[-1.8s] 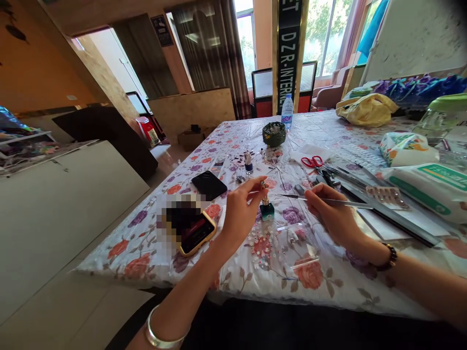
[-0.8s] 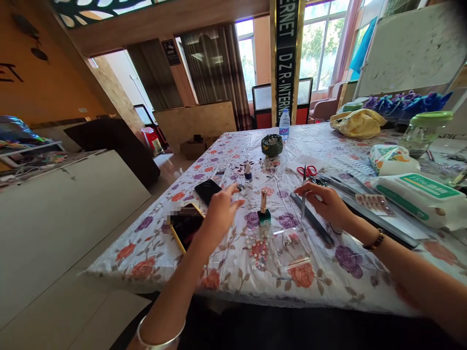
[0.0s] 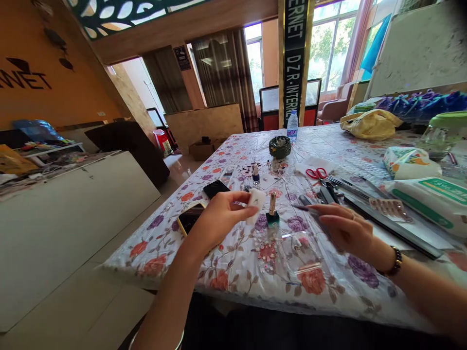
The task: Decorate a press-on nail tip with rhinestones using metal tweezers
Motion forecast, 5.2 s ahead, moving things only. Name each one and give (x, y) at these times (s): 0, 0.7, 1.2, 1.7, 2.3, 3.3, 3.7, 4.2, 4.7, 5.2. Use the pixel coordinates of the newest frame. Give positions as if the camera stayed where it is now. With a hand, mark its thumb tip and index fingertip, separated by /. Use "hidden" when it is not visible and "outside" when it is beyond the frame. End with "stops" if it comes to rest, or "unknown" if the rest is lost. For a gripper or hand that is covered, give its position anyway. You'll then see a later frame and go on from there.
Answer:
thin silver nail art brush: (321, 212) (309, 210) (310, 210) (309, 211) (312, 213) (308, 204) (310, 210) (306, 214) stops
folded white wipe: (255, 203) (271, 201) (274, 195) (273, 196) (274, 196) (273, 188) (271, 192) (268, 192) stops
left hand: (258, 208)/(259, 204) (281, 226)/(279, 191) (282, 210)/(278, 195) (280, 206)/(277, 197) (281, 206)/(278, 196) (283, 206)/(278, 194) (279, 202)/(275, 194) (275, 203)/(275, 195) stops
right hand: (325, 224)/(317, 223) (316, 224)/(306, 218) (314, 223)/(309, 220) (312, 221)/(310, 219) (316, 216)/(319, 212) (315, 213)/(326, 207) (312, 217)/(320, 210) (303, 220)/(302, 216) (305, 220)/(308, 226) (306, 217)/(315, 232)

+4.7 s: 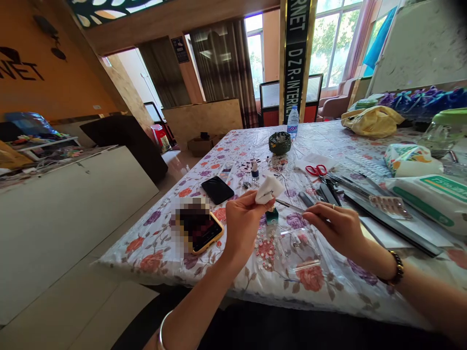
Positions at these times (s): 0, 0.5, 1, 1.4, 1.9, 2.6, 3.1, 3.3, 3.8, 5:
thin silver nail art brush: (306, 213) (304, 213) (308, 203) (307, 204) (307, 204) (335, 172) (343, 175) (330, 175) (264, 175) (254, 183)
folded white wipe: (269, 190) (267, 188) (254, 178) (264, 186) (265, 186) (239, 182) (249, 215) (248, 213) hidden hidden
left hand: (276, 201)/(275, 192) (275, 199)/(273, 191) (265, 188)/(260, 185) (274, 193)/(270, 185) (273, 194)/(268, 185) (247, 187)/(243, 186) (248, 217)/(247, 213) (244, 214)/(242, 208) (276, 223)/(268, 209) unknown
right hand: (305, 217)/(308, 223) (306, 215)/(315, 230) (313, 207)/(318, 223) (310, 208)/(318, 226) (308, 212)/(309, 212) (333, 182)/(326, 180) (326, 190)/(323, 181) (311, 194)/(308, 185) (264, 194)/(259, 186) (259, 188)/(253, 184)

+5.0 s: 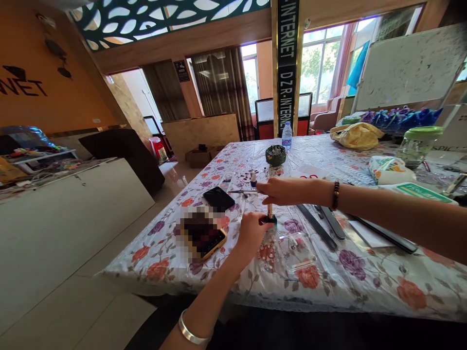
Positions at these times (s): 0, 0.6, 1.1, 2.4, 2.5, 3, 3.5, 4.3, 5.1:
thin silver nail art brush: (255, 192) (257, 190) (256, 193) (303, 176) (304, 177) (315, 194) (305, 204) stops
gold polish cap with applicator: (270, 208) (270, 208) (270, 209) (271, 207) (271, 207) (270, 205) (268, 201) stops
right hand: (260, 195)/(255, 192) (261, 205)/(256, 198) (261, 203)/(255, 195) (297, 176)/(291, 167) (300, 180)/(292, 176) (309, 183)/(294, 197) (296, 197)/(294, 207) stops

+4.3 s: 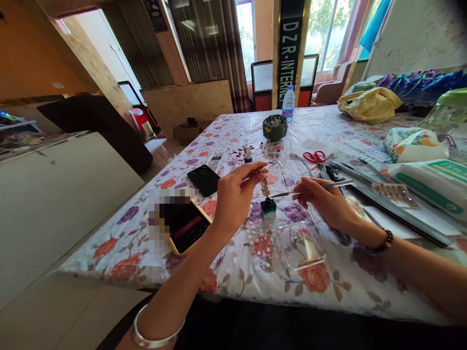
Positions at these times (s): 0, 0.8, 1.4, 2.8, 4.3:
thin silver nail art brush: (312, 190) (313, 188) (319, 185) (352, 187) (351, 191)
gold polish cap with applicator: (264, 183) (263, 181) (265, 184) (267, 193) (269, 190)
left hand: (264, 175)/(270, 164) (261, 172)/(267, 160) (264, 176)/(269, 164) (272, 190)/(279, 185) (281, 202)/(274, 200)
right hand: (303, 179)/(296, 191) (304, 179)/(295, 190) (311, 173)/(303, 184) (350, 169)/(338, 166) (334, 195)/(327, 190)

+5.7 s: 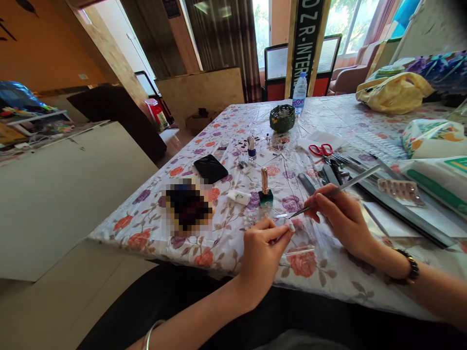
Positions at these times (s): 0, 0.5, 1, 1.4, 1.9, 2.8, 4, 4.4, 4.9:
thin silver nail art brush: (334, 193) (337, 194) (339, 194) (345, 194) (369, 213) stops
right hand: (318, 197)/(314, 202) (315, 202)/(312, 206) (319, 201)/(315, 204) (323, 200)/(320, 204) (332, 221)/(327, 220) (324, 219)/(322, 220) stops

